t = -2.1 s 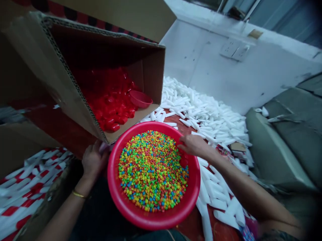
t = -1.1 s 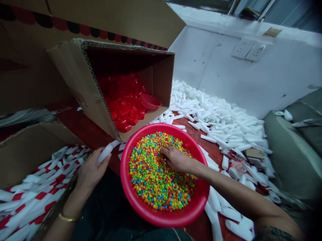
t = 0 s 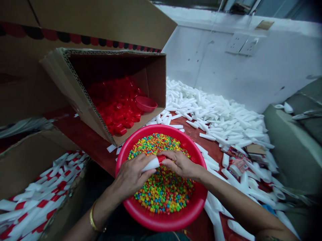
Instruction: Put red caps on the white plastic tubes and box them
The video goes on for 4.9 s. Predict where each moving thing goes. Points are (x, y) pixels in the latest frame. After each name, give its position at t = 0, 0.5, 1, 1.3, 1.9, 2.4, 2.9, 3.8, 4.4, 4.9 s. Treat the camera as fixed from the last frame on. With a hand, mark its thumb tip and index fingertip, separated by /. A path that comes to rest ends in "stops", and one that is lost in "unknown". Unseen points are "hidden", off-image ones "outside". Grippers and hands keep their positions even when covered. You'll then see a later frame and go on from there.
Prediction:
white plastic tube: (150, 165) (151, 166) (58, 187) hidden hidden hidden hidden hidden hidden hidden
red plastic cap: (162, 159) (162, 161) (71, 172) hidden hidden hidden hidden hidden hidden hidden
white plastic tube: hidden hidden hidden hidden hidden (102, 153) (149, 160) (147, 166) (150, 166) (115, 169)
red plastic cap: hidden hidden hidden (170, 152) (158, 157) (161, 152) (160, 156) (156, 162) (158, 163) (125, 163)
left hand: (153, 169)/(155, 158) (154, 170)/(156, 158) (63, 185)/(62, 178) (74, 185)/(73, 177) (123, 165)/(124, 161) (104, 152)/(104, 145) (150, 162)/(153, 153) (151, 167)/(149, 168) (147, 170)/(151, 169) (115, 171)/(117, 165)
right hand: (161, 162)/(158, 163) (160, 166)/(160, 163) (184, 146)/(180, 146) (171, 156)/(169, 150) (161, 162)/(156, 158) (159, 158)/(161, 150) (161, 160)/(155, 154) (152, 167)/(160, 165) (154, 166)/(156, 164) (169, 167)/(171, 164)

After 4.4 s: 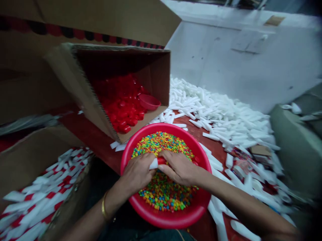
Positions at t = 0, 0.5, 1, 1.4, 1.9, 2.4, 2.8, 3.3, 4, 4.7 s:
white plastic tube: (152, 164) (118, 166) hidden hidden hidden hidden hidden hidden hidden hidden
red plastic cap: (162, 161) (128, 160) hidden hidden hidden hidden hidden hidden hidden hidden
white plastic tube: hidden hidden hidden hidden hidden (112, 160) (113, 156) (117, 152) (131, 159) (157, 160)
red plastic cap: hidden hidden hidden (160, 156) (167, 152) (165, 154) (163, 154) (164, 154) (165, 152) (167, 157)
left hand: (150, 168)/(154, 167) (119, 169)/(120, 163) (87, 169)/(93, 162) (126, 153)/(128, 150) (125, 156)/(125, 155) (112, 164)/(110, 164) (129, 166)/(131, 157) (121, 155)/(120, 149) (132, 165)/(133, 153) (156, 163)/(161, 155)
right hand: (157, 164)/(159, 163) (172, 166)/(174, 163) (195, 157)/(190, 158) (165, 161)/(159, 158) (165, 160)/(167, 152) (163, 160)/(165, 153) (162, 160)/(164, 153) (162, 160)/(164, 153) (164, 158)/(165, 150) (166, 162)/(163, 160)

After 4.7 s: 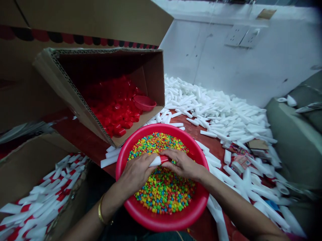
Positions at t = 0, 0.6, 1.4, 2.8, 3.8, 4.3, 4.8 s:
left hand: (153, 165)/(158, 156) (149, 164)/(157, 156) (69, 186)/(69, 177) (156, 167)/(158, 158) unknown
right hand: (163, 164)/(160, 162) (162, 160)/(170, 166) (180, 153)/(175, 152) (162, 167)/(164, 165) (213, 182)/(218, 160) (197, 155)/(199, 142) (168, 126)/(164, 128)

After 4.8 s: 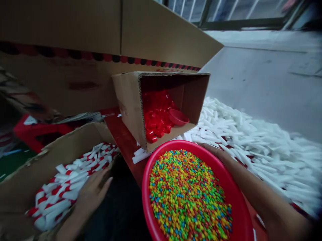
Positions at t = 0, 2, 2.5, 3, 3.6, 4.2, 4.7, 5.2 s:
white plastic tube: hidden (141, 161) (142, 160) (142, 160) (150, 167) (165, 176) (165, 175) (166, 174)
small red plastic basket: (178, 117) (180, 108) (167, 111) (162, 110) (203, 152) (186, 111) (176, 114) (176, 114)
bunch of red plastic caps: hidden hidden hidden hidden (202, 154) (206, 195) (206, 195) (203, 182)
left hand: (111, 179)/(110, 169) (145, 162)/(146, 161) (147, 160)/(151, 157) (146, 160)/(150, 155) (153, 169)/(152, 163) (171, 181)/(168, 173) stops
right hand: (201, 147)/(194, 147) (179, 105)/(182, 104) (164, 111)/(166, 110) (161, 105)/(163, 107) (221, 157)/(216, 146) (197, 119)/(196, 116) (191, 158)/(190, 160) (181, 197)/(185, 190)

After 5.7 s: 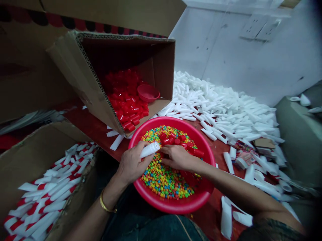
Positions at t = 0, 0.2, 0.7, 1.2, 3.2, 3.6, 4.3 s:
white plastic tube: (149, 150) (149, 152) (158, 155) (159, 155) (63, 177) hidden hidden
white plastic tube: hidden hidden hidden hidden hidden (114, 135) (157, 159)
red plastic cap: hidden hidden hidden hidden (185, 170) (180, 164) (172, 153)
left hand: (152, 153)/(150, 146) (154, 154)/(152, 149) (160, 158)/(163, 147) (158, 158)/(161, 147) (81, 166)/(79, 160) (123, 140)/(120, 137) (156, 162)/(161, 151)
right hand: (162, 160)/(159, 154) (166, 156)/(164, 150) (173, 155)/(169, 145) (172, 152)/(169, 150) (184, 171)/(187, 168) (168, 167)/(167, 164) (171, 159)/(169, 148)

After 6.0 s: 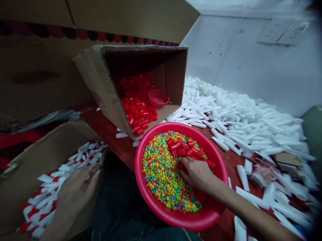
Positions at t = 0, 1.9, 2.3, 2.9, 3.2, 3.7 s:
white plastic tube: hidden (121, 143) (123, 140) (118, 146) (122, 152) (157, 166)
left hand: (100, 174)/(100, 163) (128, 147)/(124, 140) (125, 144)/(126, 139) (122, 145)/(118, 143) (127, 151)/(123, 146) (157, 172)/(161, 158)

